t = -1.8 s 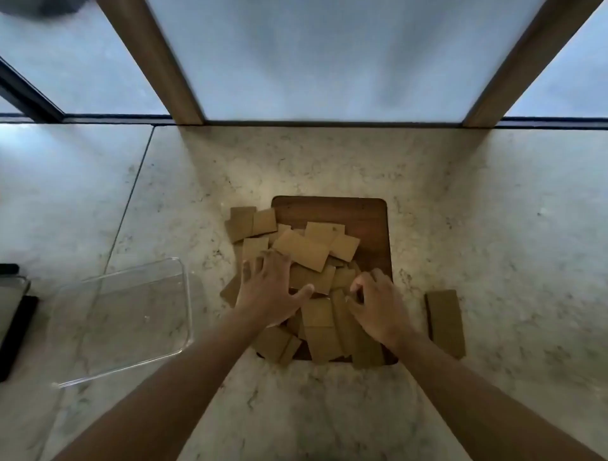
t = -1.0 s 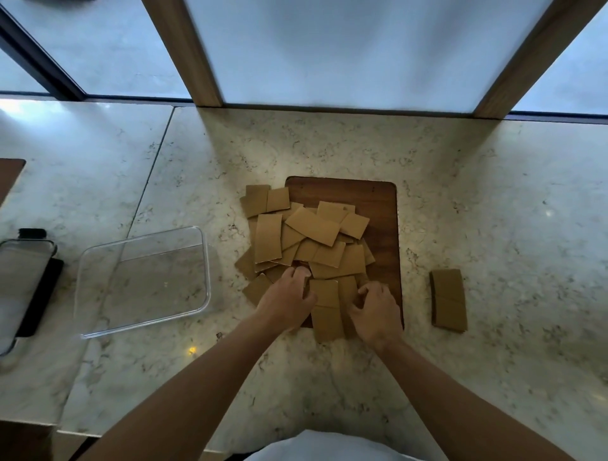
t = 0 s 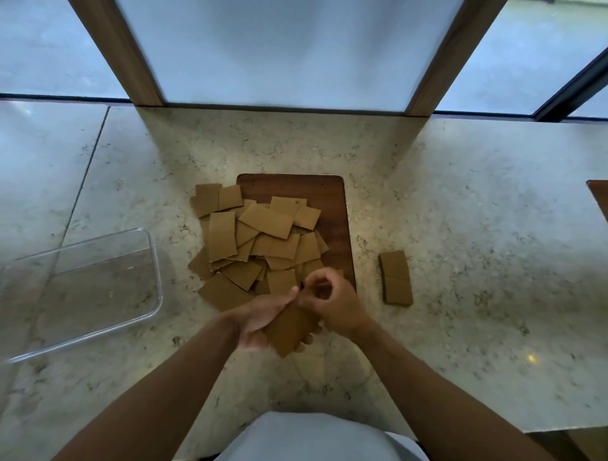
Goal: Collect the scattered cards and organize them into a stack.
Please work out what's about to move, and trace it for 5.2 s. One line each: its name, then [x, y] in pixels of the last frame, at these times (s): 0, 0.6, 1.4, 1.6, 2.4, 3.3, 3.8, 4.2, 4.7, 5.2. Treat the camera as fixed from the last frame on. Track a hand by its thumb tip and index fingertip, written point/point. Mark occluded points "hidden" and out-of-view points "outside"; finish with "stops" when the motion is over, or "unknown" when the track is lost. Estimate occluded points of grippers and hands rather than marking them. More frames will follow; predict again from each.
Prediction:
stack of brown cardboard cards: [290, 328] [274, 304] [253, 336] [255, 344] [247, 320] [189, 343] [219, 317] [220, 318] [222, 312] [228, 328]
left hand: [298, 289]/[316, 309] [280, 290]/[281, 279] [268, 336]/[274, 316] [259, 332]/[268, 324] [264, 293]/[263, 291] [191, 305]/[194, 300] [235, 288]/[224, 273] [239, 301]/[230, 273] [240, 299]/[234, 272] [254, 301]/[254, 289]
right hand: [299, 298]/[305, 285] [339, 297]/[352, 289] [291, 316]/[299, 309] [278, 318]/[282, 306] [261, 319]/[262, 317] [233, 305]/[250, 278] [238, 293]/[242, 285] [257, 299]/[257, 285] [265, 294]/[258, 282] [274, 259]/[267, 281]

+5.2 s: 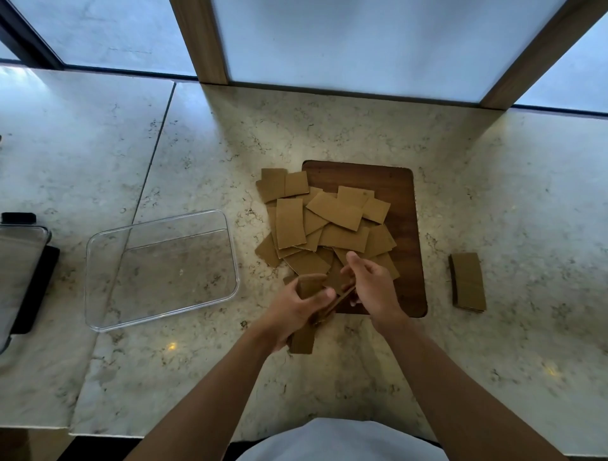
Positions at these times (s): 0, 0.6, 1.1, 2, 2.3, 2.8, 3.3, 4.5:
stack of brown cardboard cards: [305, 318] [301, 317] [313, 310] [298, 289] [300, 291] [299, 299] [280, 277] [304, 259]
left hand: [337, 295]/[326, 281] [315, 278]/[309, 282] [317, 289]/[320, 283] [311, 237]/[318, 248] [317, 270]/[303, 251] [300, 269]/[304, 268] [270, 242]/[279, 248] [307, 219]/[305, 226]
right hand: [350, 252]/[341, 274] [322, 295]/[335, 271] [326, 274]/[329, 272] [324, 282]/[320, 239] [314, 265]/[335, 246] [301, 274]/[300, 264] [280, 225]/[303, 213] [371, 213]/[371, 219]

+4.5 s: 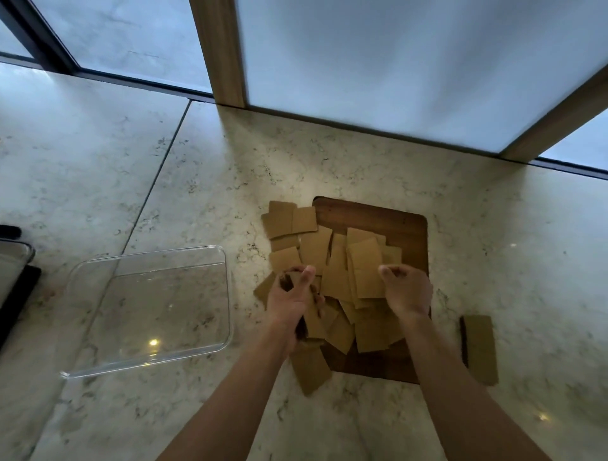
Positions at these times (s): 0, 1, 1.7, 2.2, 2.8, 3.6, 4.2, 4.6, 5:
stack of brown cardboard cards: [308, 312] [318, 320] [312, 321] [325, 318] [323, 305] [334, 330] [359, 312] [338, 306] [365, 312]
left hand: [315, 269]/[312, 273] [323, 276]/[323, 281] [329, 302]/[321, 278] [330, 302]/[318, 287] [329, 264]/[322, 269] [348, 292]/[336, 281] [368, 283]/[354, 278] [351, 275]/[338, 270] [386, 286]/[365, 275]
right hand: [382, 263]/[381, 268] [388, 282]/[381, 284] [352, 304]/[371, 280] [367, 276]/[360, 295] [419, 248]/[422, 245] [398, 310]/[410, 297] [372, 289]/[365, 297] [391, 257]/[397, 235] [388, 293]/[383, 296]

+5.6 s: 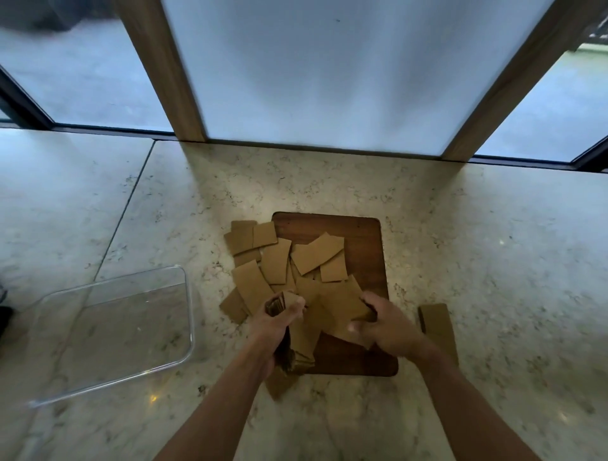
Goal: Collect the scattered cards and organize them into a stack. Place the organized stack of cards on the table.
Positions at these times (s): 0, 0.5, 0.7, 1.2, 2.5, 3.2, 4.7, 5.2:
stack of brown cardboard cards: [297, 333] [296, 344] [299, 352] [326, 316] [371, 343] [370, 342] [447, 335] [451, 334]
left hand: [307, 299]/[297, 299] [313, 307]/[316, 318] [322, 324]/[331, 325] [340, 287]/[322, 272] [351, 320]/[356, 312] [350, 323]/[355, 319] [432, 330]/[420, 295] [438, 326]/[419, 290]
right hand: [345, 324]/[348, 297] [330, 336]/[312, 315] [318, 338]/[302, 279] [342, 314]/[318, 315] [402, 332]/[393, 321] [394, 339]/[389, 322] [460, 328]/[452, 316] [478, 315]/[458, 317]

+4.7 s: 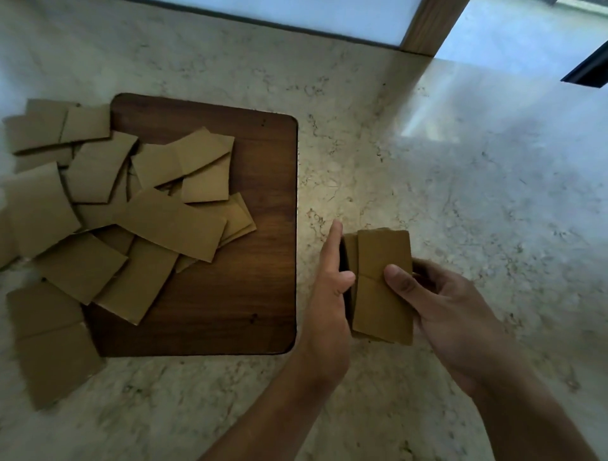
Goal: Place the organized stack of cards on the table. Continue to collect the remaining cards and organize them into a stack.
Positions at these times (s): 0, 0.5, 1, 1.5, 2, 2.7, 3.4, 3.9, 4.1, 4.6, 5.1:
small stack of brown cardboard cards: hidden hidden hidden hidden [173, 229] [61, 206] [98, 174] [11, 184] [17, 205] outside outside
left hand: [349, 275]/[342, 223] [361, 268]/[341, 216] [377, 253]/[349, 207] [171, 228]/[192, 225] [32, 229]/[59, 251] [45, 164]/[114, 202] [109, 102]/[142, 157] [11, 114]/[70, 168] [1, 95]/[95, 178] outside/[33, 203] outside
right hand: [396, 269]/[389, 254] [428, 245]/[397, 254] [433, 252]/[401, 240] [222, 218]/[233, 196] [180, 226]/[203, 224] [88, 163]/[65, 137] [166, 135]/[160, 125] [226, 133]/[237, 135] [51, 106]/[93, 145] [13, 188]/[6, 155] [144, 135]/[156, 124]

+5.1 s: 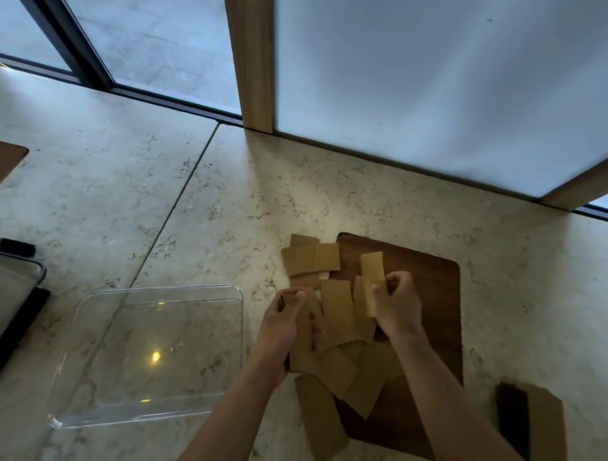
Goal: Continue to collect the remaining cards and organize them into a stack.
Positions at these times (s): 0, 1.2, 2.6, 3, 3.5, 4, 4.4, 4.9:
small stack of brown cardboard cards: [302, 335] [295, 312] [306, 371] [306, 404] [292, 398] [315, 372] [317, 365] [312, 391]
left hand: [302, 293]/[309, 295] [294, 294]/[276, 263] [300, 337]/[303, 324] [315, 343]/[338, 359] [293, 394]/[288, 355] [313, 341]/[306, 323] [332, 362]/[312, 314] [312, 330]/[334, 346]
right hand: [372, 282]/[382, 276] [324, 249]/[327, 251] [352, 308]/[365, 300] [343, 382]/[337, 346] [304, 346]/[326, 325] [353, 347]/[358, 322] [347, 346]/[344, 348] [356, 394]/[348, 380]

